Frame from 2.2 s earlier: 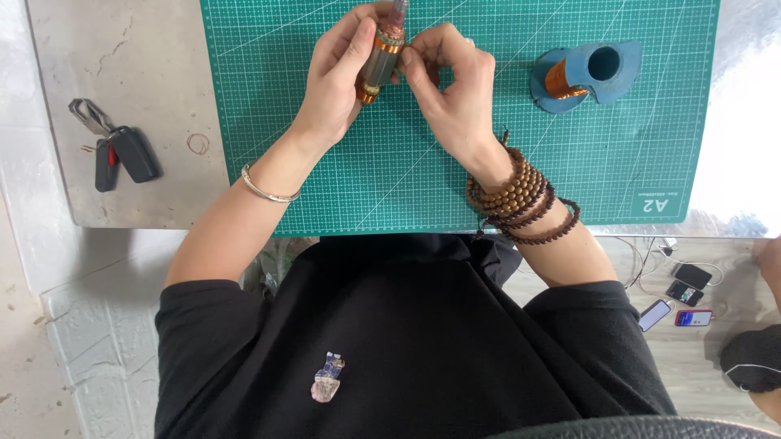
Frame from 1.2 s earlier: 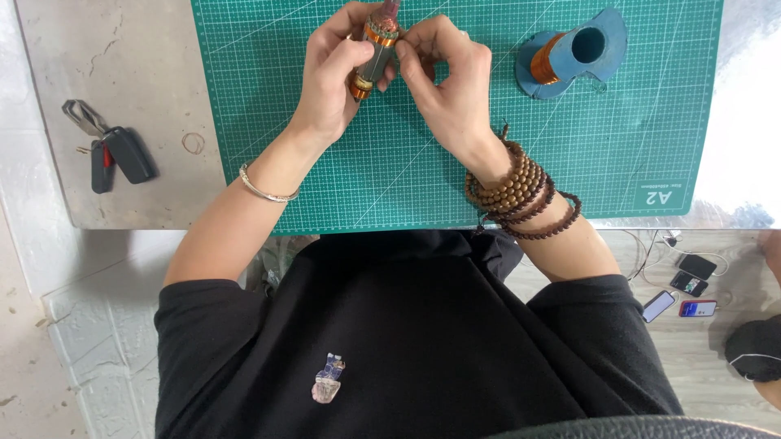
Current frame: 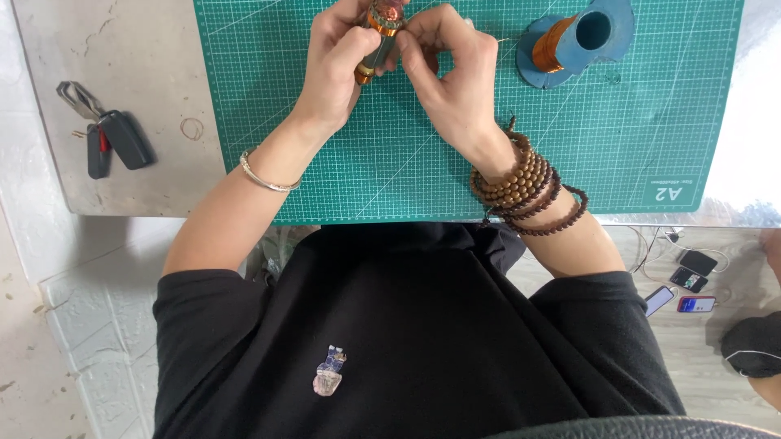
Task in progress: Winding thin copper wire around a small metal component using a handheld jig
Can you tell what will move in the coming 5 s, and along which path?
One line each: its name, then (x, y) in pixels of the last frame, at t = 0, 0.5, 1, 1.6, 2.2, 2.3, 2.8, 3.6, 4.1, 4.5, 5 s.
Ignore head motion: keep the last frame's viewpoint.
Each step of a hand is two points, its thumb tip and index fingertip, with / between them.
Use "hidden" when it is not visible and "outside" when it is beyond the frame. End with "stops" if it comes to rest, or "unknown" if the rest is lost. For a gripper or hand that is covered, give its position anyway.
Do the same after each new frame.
left hand: (380, 32)/(407, 15) (377, 24)/(389, 43) (377, 5)/(404, 12) (381, 4)/(408, 21) (388, 30)/(391, 40) (386, 29)/(392, 41) (386, 17)/(398, 42) (381, 6)/outside (378, 7)/(409, 23) (373, 2)/(401, 20) (384, 10)/(402, 29)
right hand: (401, 33)/(402, 49) (406, 30)/(410, 47) (411, 23)/(416, 38) (415, 20)/(418, 39) (405, 29)/(406, 45) (403, 29)/(407, 46) (409, 27)/(410, 43) (415, 21)/(416, 36) (413, 20)/(416, 36) (410, 22)/(409, 36) (415, 20)/(420, 42)

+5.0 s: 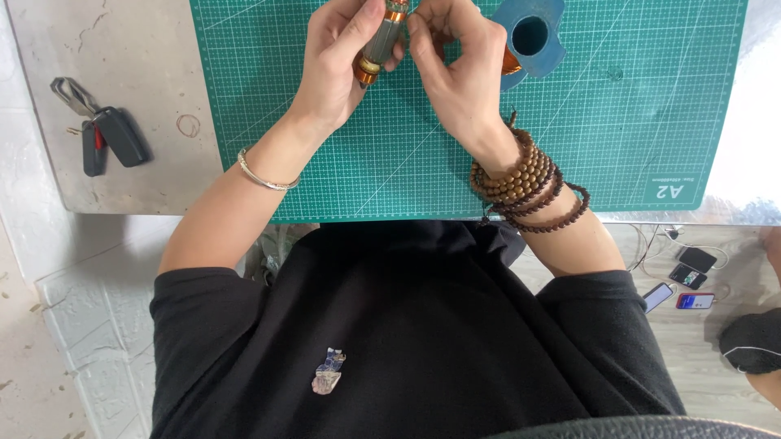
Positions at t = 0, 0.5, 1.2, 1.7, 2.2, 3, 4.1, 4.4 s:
small motor armature with copper windings: (382, 38) (381, 37) (383, 40) (391, 36) (385, 34) (379, 43) (368, 24) (353, 12)
blue spool of copper wire: (522, 43) (522, 43) (522, 43) (522, 43) (522, 43) (522, 43) (510, 49) (536, 66)
left hand: (381, 5)/(400, 25) outside/(394, 13) (371, 2)/(394, 18) (376, 1)/outside (382, 3)/outside (383, 27)/(405, 11) outside outside
right hand: (414, 16)/(419, 38) (412, 17)/(417, 38) (414, 15)/(414, 36) (415, 17)/(419, 31) (413, 17)/(414, 32) (404, 24)/(407, 45) (505, 33)/(527, 35) (557, 10)/(588, 36)

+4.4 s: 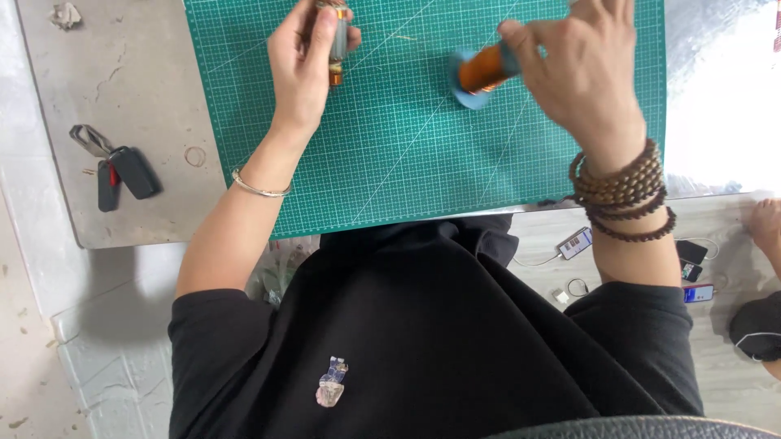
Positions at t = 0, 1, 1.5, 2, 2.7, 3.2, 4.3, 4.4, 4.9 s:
small motor armature with copper windings: (337, 39) (342, 41) (349, 48) (360, 59) (357, 66) (362, 56) stops
blue spool of copper wire: (491, 66) (574, 57) (580, 54) stops
left hand: (330, 14)/(348, 10) (333, 11)/(356, 13) (338, 26)/outside (350, 36)/(374, 24) (356, 58)/(377, 29) (350, 40)/(379, 24) (358, 49)/(380, 38) (358, 48)/(381, 35) (357, 41)/(377, 49)
right hand: (503, 25)/(532, 43) (584, 13)/(630, 58) (359, 46)/(364, 45) (371, 40)/(381, 57) (370, 51)/(380, 61) (380, 43)/(387, 55) (382, 48)/(390, 61) (380, 50)/(390, 63) (385, 44)/(390, 59)

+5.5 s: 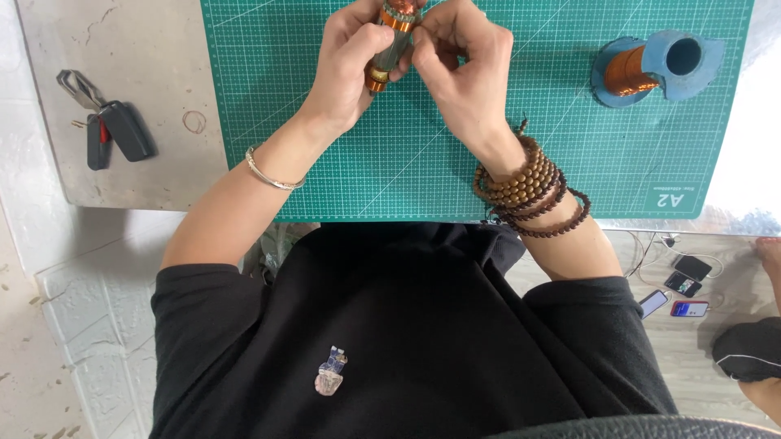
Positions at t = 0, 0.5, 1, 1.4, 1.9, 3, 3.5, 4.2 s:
small motor armature with copper windings: (389, 45) (395, 41) (395, 45) (400, 40) (402, 35) (389, 43) stops
left hand: (396, 30)/(410, 37) (393, 22)/(405, 42) (398, 13)/outside (385, 1)/outside (396, 6)/(423, 2) (393, 29)/(403, 41) (389, 25)/(410, 34) (388, 21)/(412, 29)

